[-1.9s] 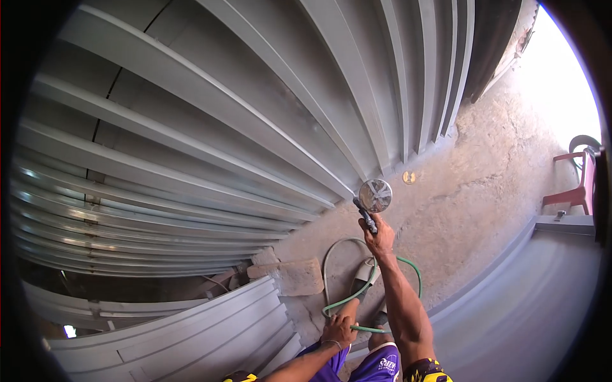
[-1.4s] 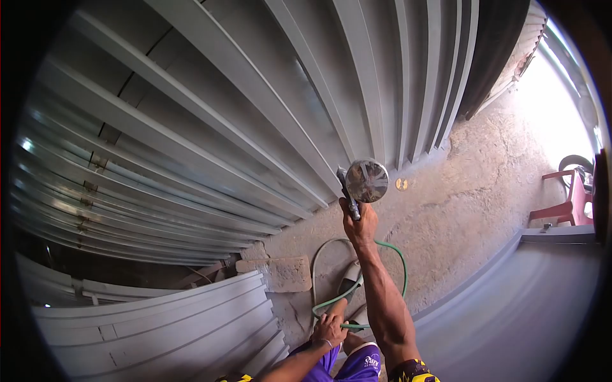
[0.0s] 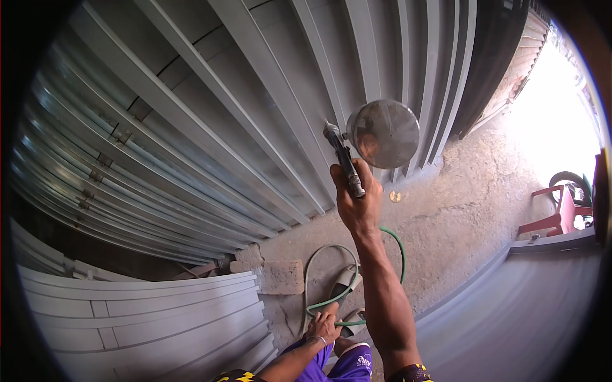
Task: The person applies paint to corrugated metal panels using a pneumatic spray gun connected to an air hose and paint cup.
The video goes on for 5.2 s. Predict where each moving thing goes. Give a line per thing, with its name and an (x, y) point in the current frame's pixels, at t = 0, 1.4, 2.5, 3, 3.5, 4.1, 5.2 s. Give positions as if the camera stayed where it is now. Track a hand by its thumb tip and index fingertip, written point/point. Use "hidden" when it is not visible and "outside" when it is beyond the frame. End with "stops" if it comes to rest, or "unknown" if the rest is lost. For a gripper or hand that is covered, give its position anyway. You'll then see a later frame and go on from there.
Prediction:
metal spray gun with paint cup: (365, 143) (360, 202) (360, 142) (374, 113) (359, 148) (363, 196) (371, 166)
right hand: (334, 167)/(346, 170) (346, 216)/(355, 213) (328, 161)/(341, 160) (323, 137)/(335, 137) (330, 165)/(342, 164) (345, 210)/(354, 207) (348, 184)/(356, 188)

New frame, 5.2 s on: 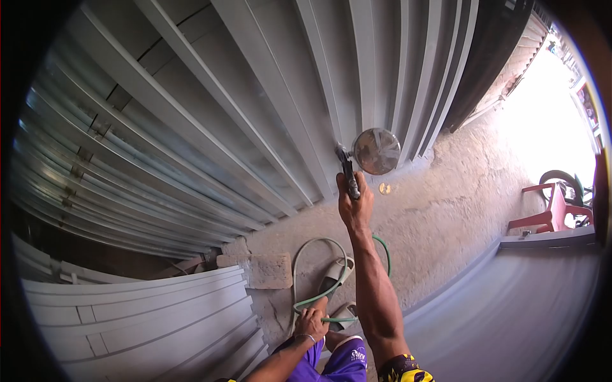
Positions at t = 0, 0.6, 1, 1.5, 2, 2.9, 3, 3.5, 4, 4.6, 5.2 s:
metal spray gun with paint cup: (364, 158) (389, 151) (375, 165) (376, 179) (379, 182) (410, 151) (415, 147) (425, 135) (404, 149) (386, 178) (385, 159)
green air hose: (297, 306) (303, 302) (306, 296) (307, 287) (307, 294) (303, 304) stops
left hand: (328, 318)/(320, 316) (334, 316)/(326, 314) (337, 311)/(328, 310) (337, 305)/(328, 302) (335, 310)/(328, 307) (334, 320)/(326, 317) (334, 320)/(326, 317) (335, 319)/(327, 317) (333, 317)/(326, 314) stops
right hand: (340, 176)/(349, 181) (364, 166)/(370, 163) (357, 178)/(364, 172) (364, 193)/(371, 191) (365, 193)/(371, 192) (383, 166)/(390, 169) (386, 162)/(392, 164) (393, 149)/(398, 152) (382, 162)/(387, 170) (372, 193)/(377, 198) (371, 178)/(375, 184)

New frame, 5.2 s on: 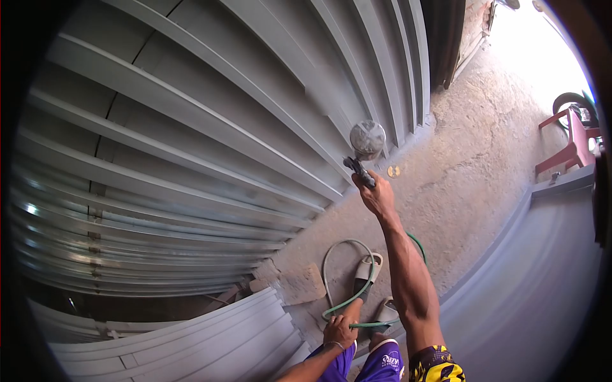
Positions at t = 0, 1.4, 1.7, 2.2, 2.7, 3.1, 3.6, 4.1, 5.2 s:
metal spray gun with paint cup: (364, 151) (340, 57) (354, 108) (367, 156) (378, 166) (370, 150) (365, 131) (363, 135) (368, 187)
right hand: (353, 177)/(363, 181) (321, 104)/(330, 118) (340, 141)/(352, 148) (355, 179)/(365, 184) (373, 188)/(378, 190) (364, 174)/(370, 178) (359, 160)/(362, 163) (355, 168)/(362, 168) (359, 202)/(367, 196)

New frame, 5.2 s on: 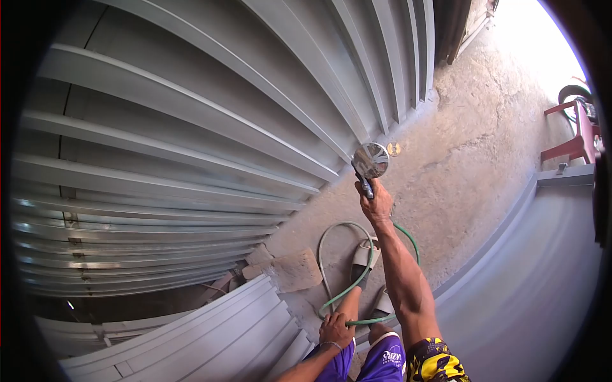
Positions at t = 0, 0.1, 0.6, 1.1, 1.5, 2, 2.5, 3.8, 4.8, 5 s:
metal spray gun with paint cup: (367, 167) (368, 166) (368, 150) (377, 123) (363, 111) (367, 127) (377, 133) (452, 65) hidden hidden
green air hose: (322, 308) (322, 309) (320, 311) (319, 309) (321, 301) (321, 286) (333, 282) (360, 284) (320, 292) (312, 300)
left hand: (352, 321)/(344, 320) (352, 322)/(344, 320) (352, 321)/(344, 320) (352, 319)/(344, 320) (355, 312)/(347, 312) (356, 299)/(348, 294) (371, 293)/(362, 288) (379, 299)/(368, 299) (359, 338)/(343, 330) (340, 336)/(323, 328)
right hand: (357, 185)/(366, 178) (356, 183)/(365, 175) (344, 170)/(354, 163) (339, 152)/(346, 140) (344, 144)/(357, 148) (359, 150)/(369, 155) (378, 155)/(383, 156) (450, 86)/(453, 90) unknown

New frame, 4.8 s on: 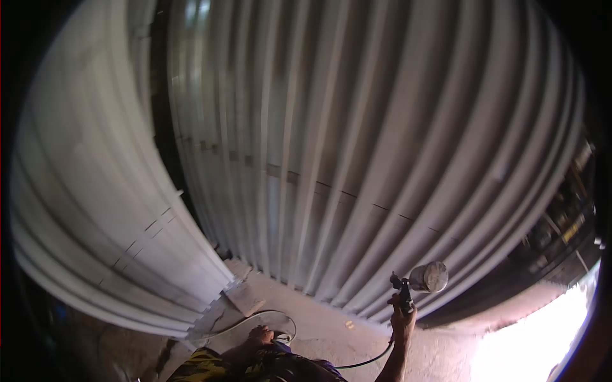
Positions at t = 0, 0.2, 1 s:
metal spray gun with paint cup: (418, 282) (373, 259) (233, 237)
green air hose: (287, 320) (281, 318) (264, 319)
left hand: (273, 345)/(270, 338) (269, 337)/(264, 329) (273, 381)/outside
right hand: (394, 297)/(391, 299) (351, 279)/(354, 278) (237, 270)/(235, 266)

